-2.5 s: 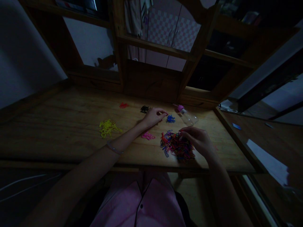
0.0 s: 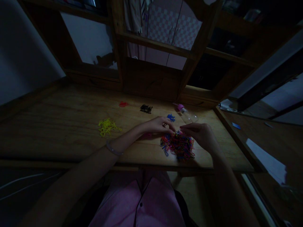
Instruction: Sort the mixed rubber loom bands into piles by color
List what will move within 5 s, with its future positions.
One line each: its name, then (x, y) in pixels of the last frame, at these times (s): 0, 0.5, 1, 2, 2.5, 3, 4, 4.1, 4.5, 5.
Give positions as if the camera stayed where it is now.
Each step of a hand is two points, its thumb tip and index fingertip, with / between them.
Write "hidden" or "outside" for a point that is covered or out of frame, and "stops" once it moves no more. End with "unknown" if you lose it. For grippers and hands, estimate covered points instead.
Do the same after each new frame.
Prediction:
small bunch of red loom bands: (180, 129) (185, 129) (181, 130) (176, 125) (132, 102) hidden hidden hidden hidden hidden
left hand: (173, 133)/(175, 132) (174, 136)/(174, 135) (176, 132)/(174, 132) (173, 114)/(167, 125) (164, 115)/(161, 119) unknown
right hand: (183, 130)/(181, 128) (187, 129)/(186, 129) (183, 130)/(183, 129) (179, 124)/(177, 123) (130, 100)/(133, 100) (131, 92)/(133, 94) (169, 135)/(162, 135) (167, 137)/(162, 136) (165, 141)/(162, 138) (168, 138)/(161, 137)

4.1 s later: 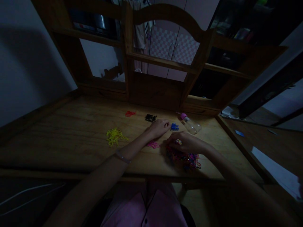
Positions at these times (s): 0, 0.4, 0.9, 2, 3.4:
small bunch of red loom bands: (167, 145) (167, 144) (167, 143) (183, 142) (186, 139)
left hand: (171, 125)/(169, 128) (171, 126)/(169, 129) (171, 126)/(169, 130) (180, 144)/(180, 144) (179, 143)/(178, 144)
right hand: (173, 146)/(167, 146) (170, 151)/(168, 147) (174, 147)/(167, 147) (183, 142)/(183, 141) (189, 135)/(187, 136)

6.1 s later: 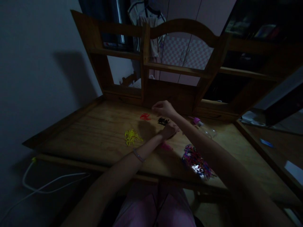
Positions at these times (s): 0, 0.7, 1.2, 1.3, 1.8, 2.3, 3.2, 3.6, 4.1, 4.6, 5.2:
small bunch of red loom bands: hidden hidden hidden (194, 152) (200, 150) (202, 150) (191, 158) (194, 153) (190, 159) (193, 154) (188, 158)
right hand: (153, 109)/(152, 110) (200, 160)/(193, 156) (199, 155)/(193, 154) (201, 154)/(195, 152) (206, 155)/(199, 151) (208, 153)/(202, 151) (195, 160)/(190, 158) (201, 156)/(195, 151) (195, 163)/(190, 159) (199, 157)/(194, 154) (194, 160)/(187, 158)

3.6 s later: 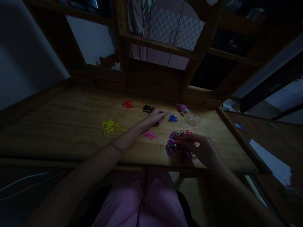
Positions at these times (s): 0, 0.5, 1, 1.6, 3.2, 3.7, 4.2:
small bunch of red loom bands: (178, 139) (174, 145) (177, 141) (172, 145) (129, 101) (129, 100) hidden
right hand: (184, 142)/(179, 138) (178, 149)/(174, 145) (182, 143)/(178, 140) (178, 146)/(171, 144) (133, 100)/(129, 99) (130, 102)/(128, 99) (134, 95)/(130, 95)

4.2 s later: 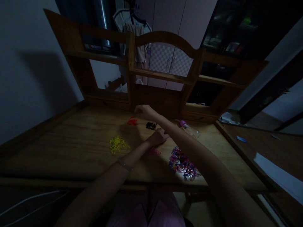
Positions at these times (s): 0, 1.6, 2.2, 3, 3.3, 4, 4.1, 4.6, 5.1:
right hand: (139, 114)/(135, 114) (221, 158)/(215, 155) (221, 158)/(215, 156) (221, 157)/(215, 155) (219, 157)/(214, 156) (204, 153)/(199, 147) (199, 148)/(196, 146) (194, 149)/(193, 147) (200, 146)/(197, 146)

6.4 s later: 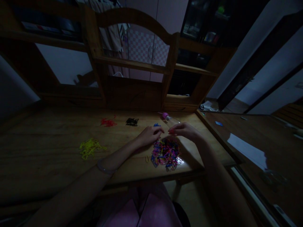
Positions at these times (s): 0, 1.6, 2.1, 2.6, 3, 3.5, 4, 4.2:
small bunch of red loom bands: (171, 134) (110, 120) (111, 118) hidden hidden hidden hidden hidden
pile of pink loom bands: (136, 149) (136, 149) (136, 149) (136, 149) (134, 148) (127, 149) (126, 151) (125, 152)
left hand: (161, 132)/(165, 134) (159, 140)/(159, 140) (158, 139)/(159, 139) unknown
right hand: (172, 132)/(169, 131) (110, 117)/(110, 118) (112, 113)/(112, 116) (158, 129)/(154, 127) (141, 155)/(133, 152) (135, 151)/(126, 152) (132, 152)/(126, 150) (147, 144)/(144, 140)

